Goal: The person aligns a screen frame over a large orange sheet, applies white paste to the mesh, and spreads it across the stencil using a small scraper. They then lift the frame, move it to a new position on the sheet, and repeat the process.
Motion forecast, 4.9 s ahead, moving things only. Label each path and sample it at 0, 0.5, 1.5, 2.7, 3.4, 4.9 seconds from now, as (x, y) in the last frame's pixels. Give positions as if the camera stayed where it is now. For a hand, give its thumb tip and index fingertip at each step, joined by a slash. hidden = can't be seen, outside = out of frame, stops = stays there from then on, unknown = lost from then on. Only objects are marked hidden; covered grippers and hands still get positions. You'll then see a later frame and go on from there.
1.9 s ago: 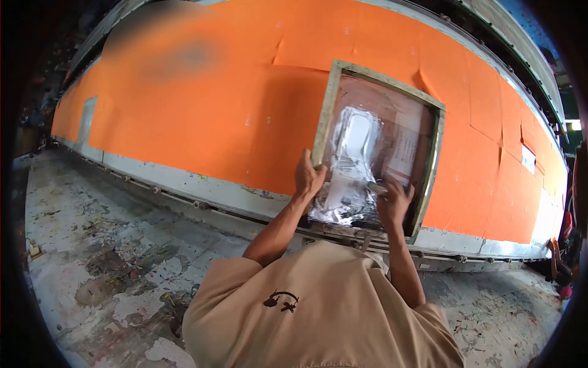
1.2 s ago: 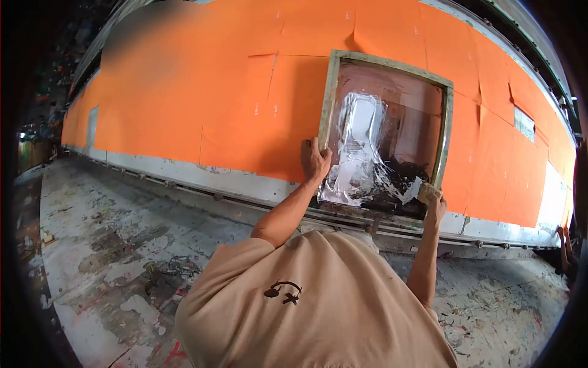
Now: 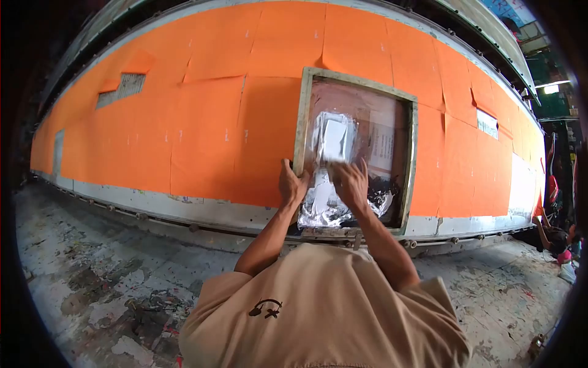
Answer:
wooden screen printing frame: (356, 150) (422, 158) (418, 154) (463, 177) (461, 168) (489, 180)
small scraper: (334, 163) (452, 194) (404, 163) (479, 208) (452, 144) (498, 209)
left hand: (304, 170)/(293, 162) (379, 169)/(366, 159) (380, 179)/(370, 170) (432, 184)/(425, 176) (432, 185)/(426, 178) (465, 190)/(463, 184)
right hand: (340, 176)/(337, 166) (459, 195)/(455, 192) (406, 170)/(404, 165) (485, 208)/(483, 204) (454, 148)/(452, 144) (502, 210)/(500, 205)

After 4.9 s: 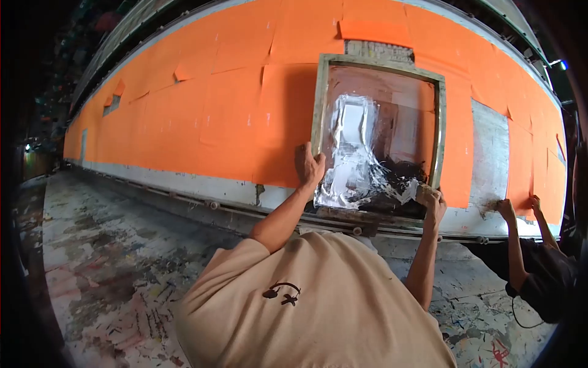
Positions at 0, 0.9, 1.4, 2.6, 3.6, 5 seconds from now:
wooden screen printing frame: (379, 138) (370, 129) (375, 137) (379, 144) stops
small scraper: (421, 193) (343, 154) (354, 166) (427, 196) stops
right hand: (430, 195)/(430, 187) (348, 156)/(342, 155) (361, 175)/(357, 165) (435, 202)/(436, 193) stops

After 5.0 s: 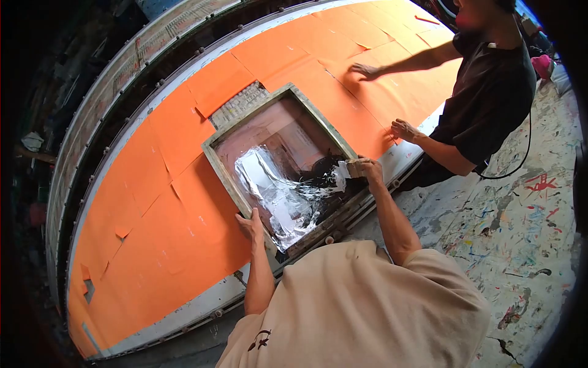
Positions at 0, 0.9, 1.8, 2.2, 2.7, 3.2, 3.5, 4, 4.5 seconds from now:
wooden screen printing frame: (283, 169) (327, 129) (321, 137) (314, 140) (318, 143) (343, 117) (360, 112) (355, 112) (355, 110)
small scraper: (352, 169) (381, 131) (376, 150) (282, 131) (292, 133) (384, 125) (396, 121) (372, 127) (355, 128)
right hand: (361, 165)/(357, 156) (385, 125)/(383, 125) (375, 149)/(377, 144) (286, 133)/(284, 131) (296, 134)/(288, 134) (391, 119)/(385, 119) (400, 116)/(395, 116) (377, 127)/(373, 126) (358, 125)/(356, 127)

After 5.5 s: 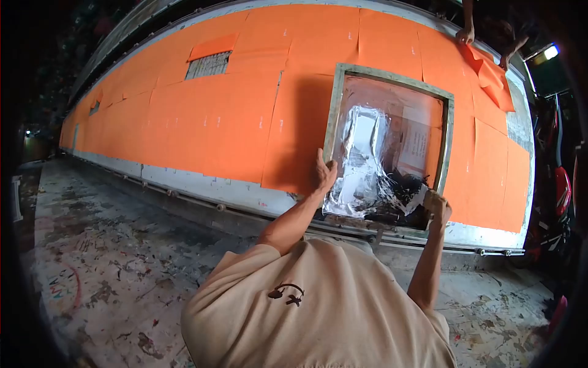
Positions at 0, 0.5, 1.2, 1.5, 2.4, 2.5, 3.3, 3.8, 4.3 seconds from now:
wooden screen printing frame: (387, 149) (382, 145) (378, 144) (382, 148) (445, 166) (448, 163) (449, 164) (473, 168) (491, 185)
small scraper: (427, 199) (378, 181) (361, 123) (388, 179) (470, 212) (466, 210) (436, 136) (493, 212) (505, 222)
left hand: (335, 160)/(319, 148) (333, 164)/(320, 152) (332, 164)/(323, 155) (335, 162)/(318, 145) (406, 177)/(399, 170) (408, 178)/(401, 169) (414, 178)/(404, 172) (436, 173)/(422, 158) (457, 189)/(451, 179)
right hand: (438, 197)/(434, 194) (384, 184)/(381, 180) (369, 126)/(363, 127) (396, 180)/(397, 172) (476, 211)/(474, 208) (469, 210)/(471, 205) (442, 139)/(437, 137) (500, 210)/(496, 208) (511, 223)/(509, 216)

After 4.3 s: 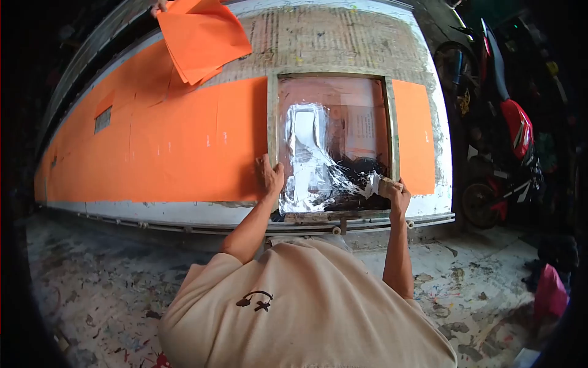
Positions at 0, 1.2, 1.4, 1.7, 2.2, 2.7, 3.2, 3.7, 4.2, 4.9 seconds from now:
wooden screen printing frame: (334, 144) (319, 131) (322, 134) (327, 137) (397, 131) (403, 141) (403, 134) (400, 139) (412, 146) (196, 207)
small scraper: (383, 187) (299, 139) (302, 137) (304, 146) (441, 165) (440, 185) (382, 135) (388, 141) (446, 178) (250, 187)
left hand: (278, 164)/(265, 155) (279, 163)/(266, 157) (280, 167)/(270, 161) (282, 160)/(268, 154) (349, 146)/(329, 136) (361, 161)/(352, 156) (363, 159)/(351, 154) (361, 161)/(344, 149) (368, 164)/(356, 158) (175, 261)/(169, 265)
right hand: (393, 188)/(392, 178) (297, 143)/(297, 140) (308, 138)/(303, 139) (305, 158)/(302, 149) (450, 163)/(445, 160) (446, 182)/(446, 179) (381, 142)/(381, 137) (390, 149)/(386, 141) (456, 173)/(449, 173) (257, 181)/(256, 172)

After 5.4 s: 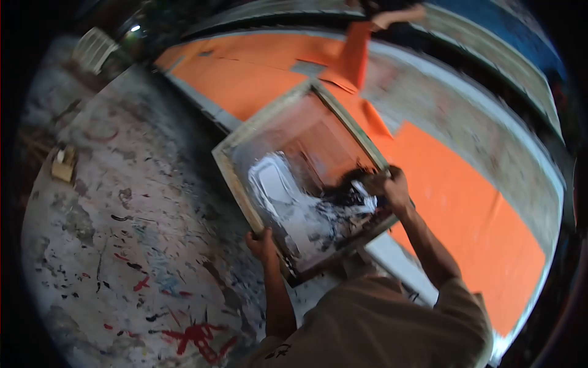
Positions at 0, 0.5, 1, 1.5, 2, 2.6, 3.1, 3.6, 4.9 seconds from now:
wooden screen printing frame: (308, 182) (234, 142) (204, 111) (193, 97) (190, 97) (189, 94) (186, 84) (185, 72) (179, 70)
small scraper: (373, 183) (281, 134) (232, 99) (209, 83) (205, 84) (211, 82) (208, 73) (203, 59) (196, 59)
left hand: (265, 227)/(252, 229) (216, 185)/(211, 190) (188, 145)/(186, 151) (179, 124)/(178, 131) (178, 123)/(179, 128) (171, 117)/(173, 122) (168, 101)/(169, 108) (167, 90)/(167, 99) (166, 78)/(166, 83)
right hand: (376, 179)/(376, 180) (281, 130)/(283, 129) (230, 98)/(237, 95) (206, 83)/(212, 80) (205, 82)/(206, 82) (209, 81)/(213, 81) (208, 72)/(209, 72) (203, 58)/(204, 59) (196, 58)/(197, 60)

